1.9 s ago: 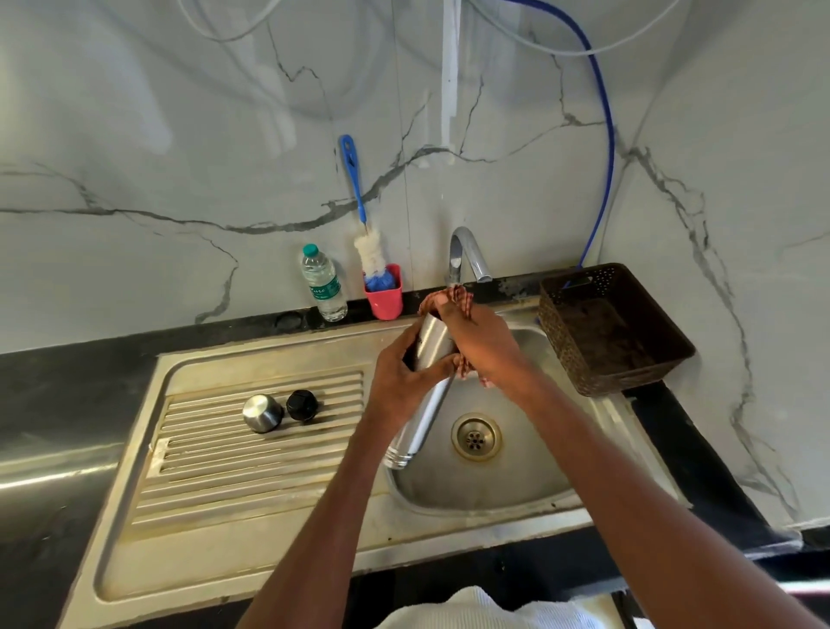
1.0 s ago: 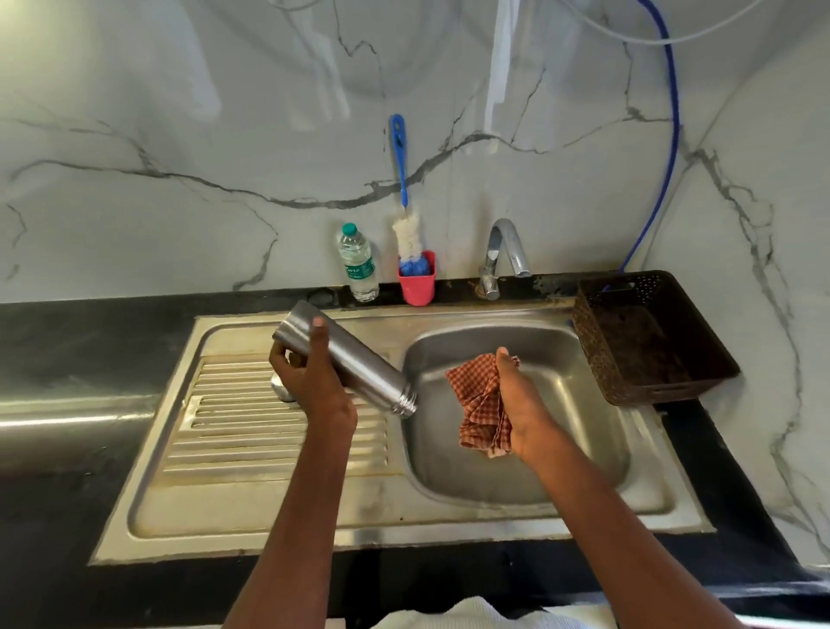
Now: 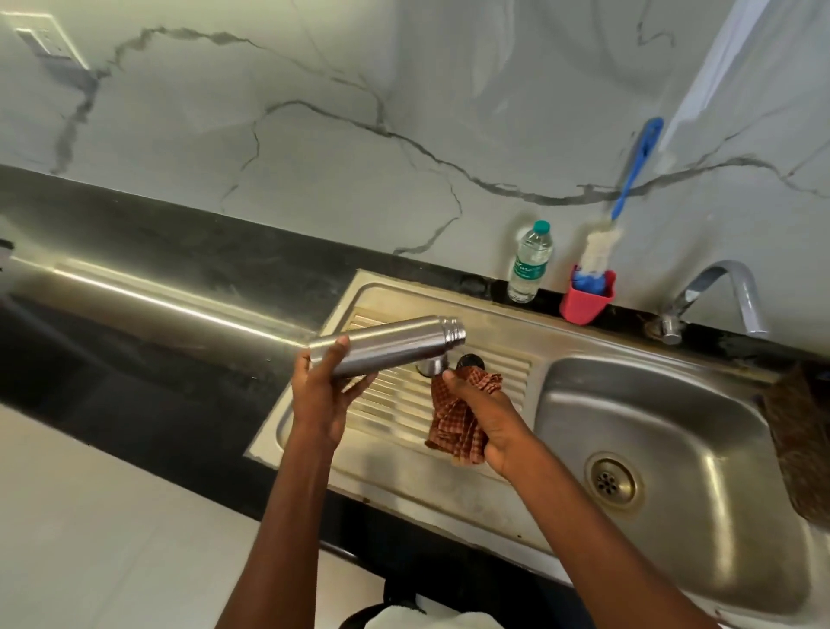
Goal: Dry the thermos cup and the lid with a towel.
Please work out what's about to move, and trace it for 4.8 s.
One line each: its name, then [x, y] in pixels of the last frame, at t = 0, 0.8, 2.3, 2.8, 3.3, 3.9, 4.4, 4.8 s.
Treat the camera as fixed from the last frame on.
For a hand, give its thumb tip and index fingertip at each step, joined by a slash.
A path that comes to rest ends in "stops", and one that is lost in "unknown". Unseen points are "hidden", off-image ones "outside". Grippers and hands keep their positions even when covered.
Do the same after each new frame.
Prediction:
stainless steel thermos body: [386, 346] [360, 359] [368, 368] stops
steel thermos cup with black interior: [432, 366] hidden [437, 348] [560, 363] [672, 397] [638, 394] [636, 404] [682, 429]
red checkered towel: [460, 415] [427, 383] [547, 400] [621, 402] [714, 436] [725, 405] [654, 410] [691, 461]
left hand: [349, 346]/[334, 342] [380, 400]/[358, 355] [444, 354]/[431, 331] [573, 383]/[561, 346] [676, 414]/[652, 369] [619, 365]/[639, 383] [636, 362]/[665, 400] [692, 418]/[701, 432]
right hand: [443, 379]/[443, 386] [415, 371]/[424, 367] [546, 389]/[548, 382] [627, 373]/[619, 381] [707, 398]/[699, 395] [706, 398]/[712, 394] [629, 411]/[647, 381] [742, 391]/[674, 407]

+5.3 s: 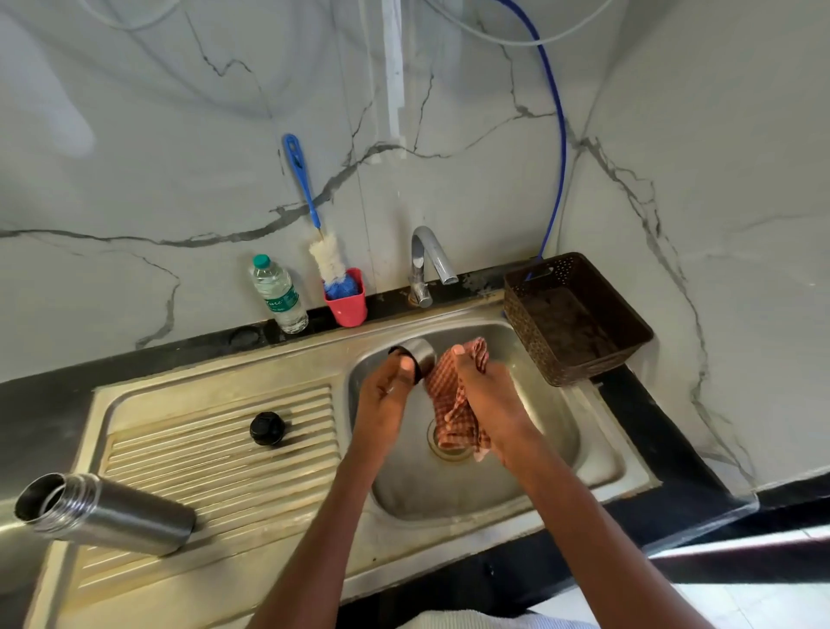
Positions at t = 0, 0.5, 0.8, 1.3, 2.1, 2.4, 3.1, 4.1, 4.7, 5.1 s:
steel thermos cup with black interior: [415, 358] [410, 364] [405, 358] [396, 350] [416, 350] [411, 353] hidden [409, 367] [420, 383] [422, 352]
red checkered towel: [455, 396] [428, 372] [406, 335] [433, 345] [425, 391] [431, 410] [407, 381] [427, 353] [447, 403] [443, 408]
left hand: [416, 356]/[427, 362] [380, 340]/[414, 353] [380, 339]/[406, 341] [379, 335]/[411, 351] [374, 336]/[425, 349] [417, 360]/[429, 378] [372, 354]/[419, 364] [374, 348]/[411, 351] [381, 357]/[414, 358] [433, 367]/[434, 368]
right hand: [459, 346]/[447, 372] [426, 315]/[411, 342] [394, 337]/[393, 348] [425, 337]/[419, 338] [437, 318]/[409, 348] [441, 355]/[416, 378] [433, 404]/[402, 354] [443, 395]/[424, 332] [447, 391]/[424, 375] [431, 398]/[404, 379]

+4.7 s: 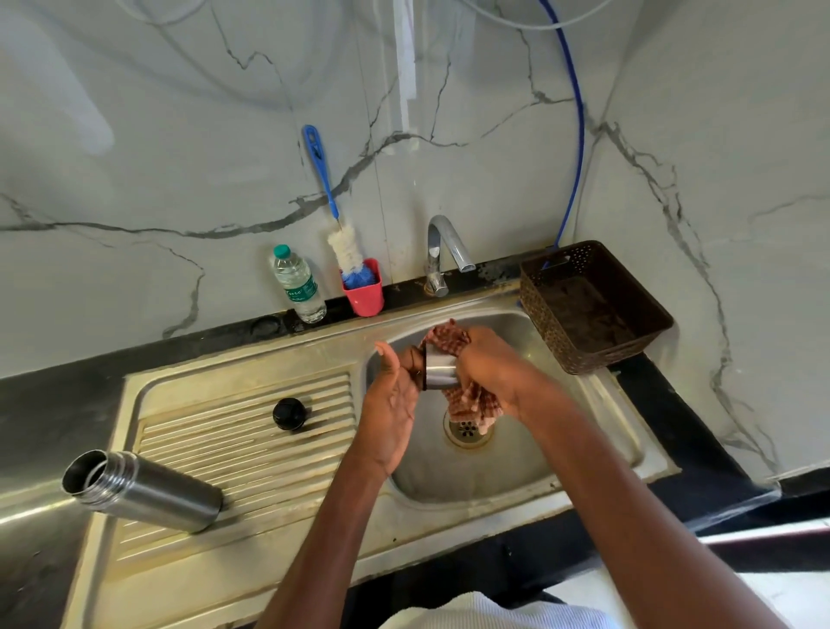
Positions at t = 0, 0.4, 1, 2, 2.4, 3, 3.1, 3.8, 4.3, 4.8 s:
steel thermos cup with black interior: [440, 367] [442, 337] [439, 376] [433, 343] [436, 369] [443, 370] [446, 370] [425, 347] [382, 362] [394, 366]
red checkered towel: [466, 386] [462, 392] [438, 358] [455, 400] [453, 351] [447, 353] [450, 347] [446, 331] [456, 388] [470, 388]
left hand: [403, 339]/[433, 344] [452, 349]/[452, 353] [383, 346]/[438, 355] [445, 348]/[453, 360] [382, 341]/[429, 359] [411, 334]/[449, 334] [398, 334]/[451, 345] [382, 326]/[434, 346] [398, 359]/[393, 346] [423, 378]/[396, 369]
right hand: [466, 375]/[443, 359] [449, 382]/[423, 364] [460, 379]/[431, 342] [441, 398]/[415, 375] [466, 385]/[437, 332] [470, 382]/[447, 319] [467, 377]/[440, 342] [453, 357]/[425, 328] [461, 381]/[445, 377] [474, 369]/[467, 371]

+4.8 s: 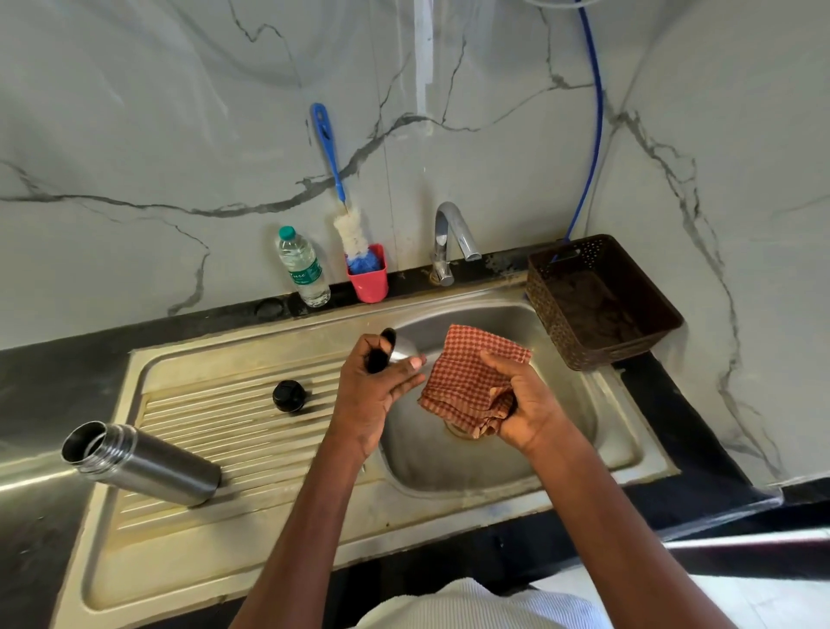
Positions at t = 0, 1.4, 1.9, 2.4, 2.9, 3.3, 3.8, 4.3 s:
steel thermos cup with black interior: [394, 353] [269, 471] [260, 469] [255, 478] stops
black thermos stopper lid: [289, 396] [289, 396] [289, 396] [289, 392] [359, 378] [389, 364] [426, 365] [414, 359]
red checkered towel: [469, 379] [374, 453] [351, 439] [397, 403] [435, 396] [465, 391] [483, 353] [442, 353]
left hand: [422, 366]/[395, 356] [293, 476]/[264, 463] [283, 461]/[228, 456] [305, 399]/[280, 385] [381, 378]/[362, 365] [382, 360]/[401, 359] [411, 347]/[426, 358] [406, 334]/[411, 349]
right hand: [475, 360]/[468, 361] [373, 446]/[367, 444] [347, 435]/[344, 426] [394, 396]/[391, 392] [420, 381]/[435, 379] [457, 388]/[469, 374] [468, 353]/[475, 343] [443, 370]/[424, 330]

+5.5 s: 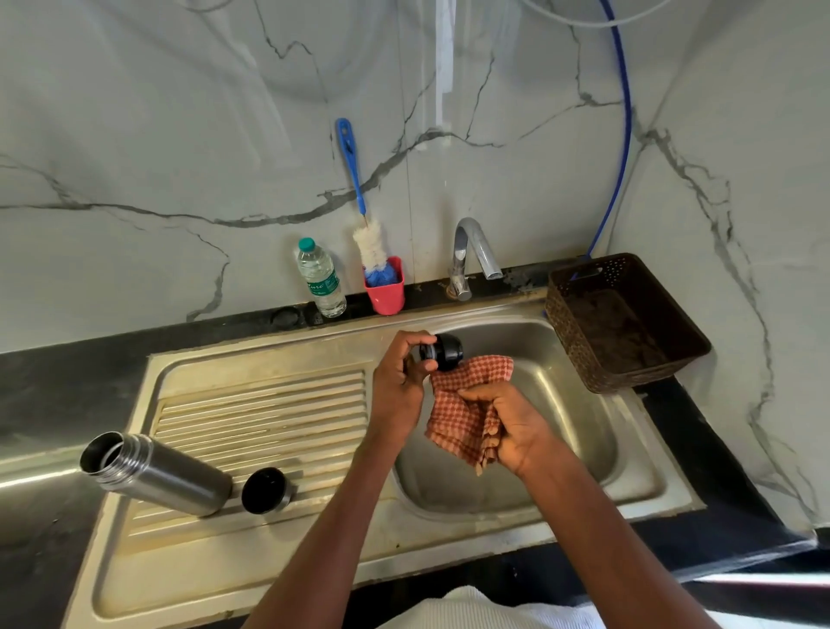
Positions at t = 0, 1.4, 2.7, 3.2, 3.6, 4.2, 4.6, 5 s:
black thermos stopper lid: [444, 351] [454, 379] [456, 397] [440, 378] [444, 374] [449, 389] [466, 387] [449, 386]
red checkered towel: [467, 409] [472, 431] [472, 385] [491, 411] [471, 398] [468, 375] [475, 429] [501, 411]
left hand: [432, 358]/[431, 341] [431, 394]/[448, 371] [439, 389]/[443, 376] [426, 381]/[424, 370] [434, 377]/[434, 371] [434, 390]/[435, 381] [438, 398]/[457, 372] [431, 392]/[442, 376]
right hand: [458, 399]/[444, 391] [469, 422]/[453, 412] [482, 411]/[462, 377] [499, 409]/[492, 394] [474, 394]/[455, 385] [480, 405]/[451, 356] [474, 428]/[454, 399] [510, 424]/[498, 404]

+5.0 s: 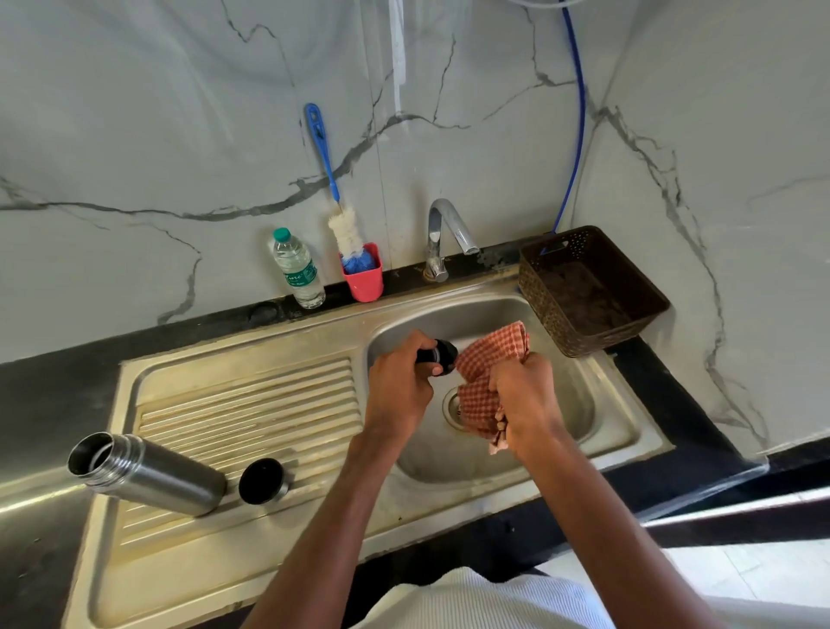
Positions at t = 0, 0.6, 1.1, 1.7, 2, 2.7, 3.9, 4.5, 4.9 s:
black thermos stopper lid: [438, 357] [457, 339] [504, 346] [544, 311] [542, 304] [444, 343] [310, 449] [312, 455] [316, 448]
red checkered towel: [489, 376] [509, 392] [586, 340] [562, 289] [565, 290] [583, 304] stops
left hand: [421, 365]/[431, 348] [449, 349]/[439, 334] [490, 343]/[495, 338] [533, 312]/[545, 313] [533, 303]/[542, 304] [366, 388]/[374, 385] [224, 523]/[231, 517] [242, 504]/[241, 495] [262, 434]/[269, 423]
right hand: [499, 384]/[487, 367] [512, 392]/[505, 379] [597, 326]/[604, 313] [580, 288]/[566, 279] [574, 285]/[567, 274] [433, 360]/[448, 333] [307, 472]/[301, 432] [317, 474]/[297, 444] [315, 443]/[300, 413]

